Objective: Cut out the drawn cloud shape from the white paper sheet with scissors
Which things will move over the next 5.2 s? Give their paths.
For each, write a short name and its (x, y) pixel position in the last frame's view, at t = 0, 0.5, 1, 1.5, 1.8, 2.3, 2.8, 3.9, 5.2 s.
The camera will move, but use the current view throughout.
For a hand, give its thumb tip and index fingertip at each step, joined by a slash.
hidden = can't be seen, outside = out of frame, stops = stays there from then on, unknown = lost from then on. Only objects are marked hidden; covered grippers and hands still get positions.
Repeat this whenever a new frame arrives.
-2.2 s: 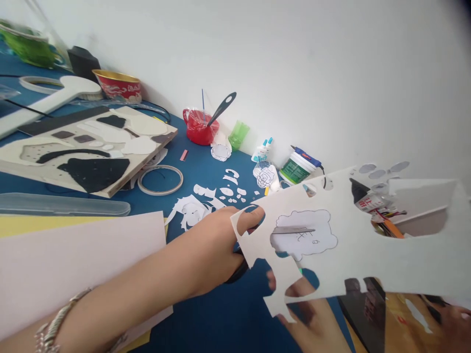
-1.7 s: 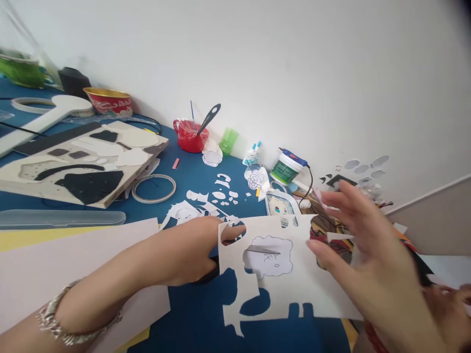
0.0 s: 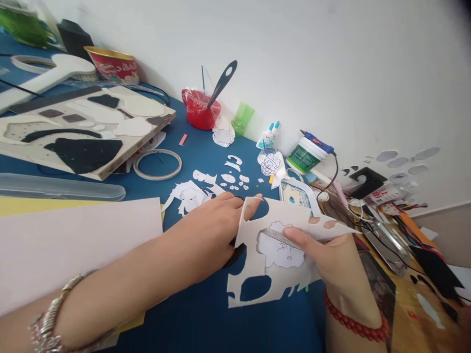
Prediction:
white cut-up sheet with cloud drawing: (294, 261) (294, 262) (294, 263) (290, 250) (291, 248) (297, 233) (295, 233) (281, 235) (279, 234)
black-handled scissors: (265, 232) (265, 232) (265, 232) (263, 226) (262, 225) (254, 210) (258, 216) (248, 225) (257, 219)
left hand: (231, 235)/(261, 203) (228, 232)/(262, 201) (229, 231)/(261, 206) (228, 231)/(259, 197) (222, 227)/(253, 194) (219, 219)/(244, 193) (227, 231)/(242, 218) (233, 232)/(250, 209) (242, 241)/(253, 222)
right hand: (284, 227)/(287, 228) (284, 227)/(288, 226) (283, 228)/(286, 222) (283, 223)/(288, 226) (287, 221)/(289, 219) (299, 213)/(300, 213) (301, 210)/(301, 201) (286, 215)/(283, 207) (288, 216)/(286, 209)

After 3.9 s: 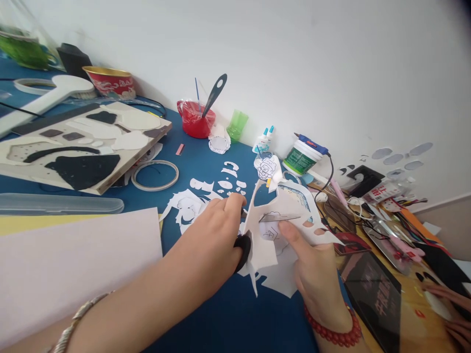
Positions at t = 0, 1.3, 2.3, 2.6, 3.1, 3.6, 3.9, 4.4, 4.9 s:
white cut-up sheet with cloud drawing: (277, 239) (275, 239) (277, 241) (276, 242) (276, 244) (278, 246) (278, 246) (279, 247) (287, 254)
black-handled scissors: (244, 231) (253, 224) (254, 227) (252, 225) (251, 229) (252, 230) (249, 233) (247, 235) (264, 234)
left hand: (230, 239)/(246, 215) (240, 247)/(249, 228) (240, 248)/(250, 229) (243, 251)/(252, 222) (237, 253)/(252, 230) (238, 258)/(256, 221) (235, 255)/(253, 224) (238, 252)/(252, 233) (232, 260)/(250, 222)
right hand: (281, 220)/(278, 212) (283, 220)/(281, 213) (284, 224)/(283, 222) (282, 224)/(284, 216) (282, 223)/(283, 214) (284, 225)/(280, 220) (281, 227)/(282, 213) (282, 226)/(280, 217) (284, 230)/(279, 224)

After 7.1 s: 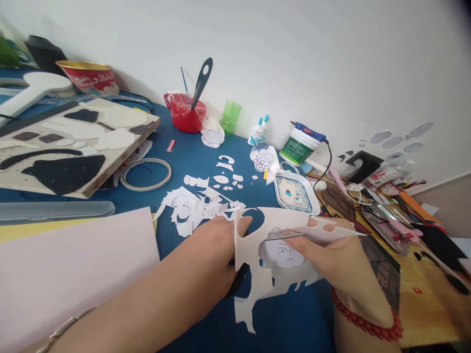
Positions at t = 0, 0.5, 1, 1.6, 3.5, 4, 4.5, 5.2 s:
white cut-up sheet with cloud drawing: (291, 259) (292, 258) (292, 258) (287, 243) (287, 242) (288, 243) (291, 245) (293, 251)
black-handled scissors: (264, 239) (264, 239) (266, 240) (264, 221) hidden hidden (260, 235) (269, 235)
right hand: (285, 234)/(281, 233) (285, 233)/(279, 234) (284, 235)/(283, 233) (287, 219)/(286, 220) (288, 222)/(290, 232) (288, 221)/(287, 226) (291, 221)/(291, 227) (289, 228)/(285, 220)

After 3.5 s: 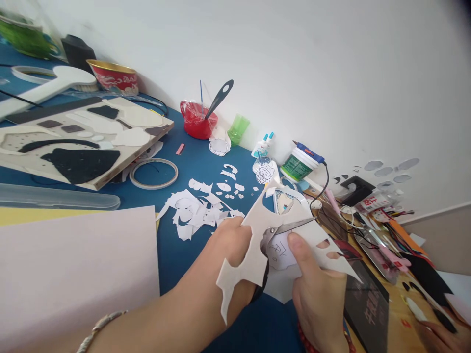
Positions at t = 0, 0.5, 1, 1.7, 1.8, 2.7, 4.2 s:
white cut-up sheet with cloud drawing: (286, 255) (286, 256) (289, 259) (291, 264) (290, 264) (291, 273) (294, 281)
black-handled scissors: hidden hidden (259, 246) (268, 247) (267, 247) (264, 251) (267, 260)
right hand: (288, 235)/(289, 246) (289, 234)/(286, 240) (291, 235)/(290, 241) (289, 242)/(285, 234) (287, 241)/(282, 235) (286, 245)/(280, 243) (285, 255)/(283, 258)

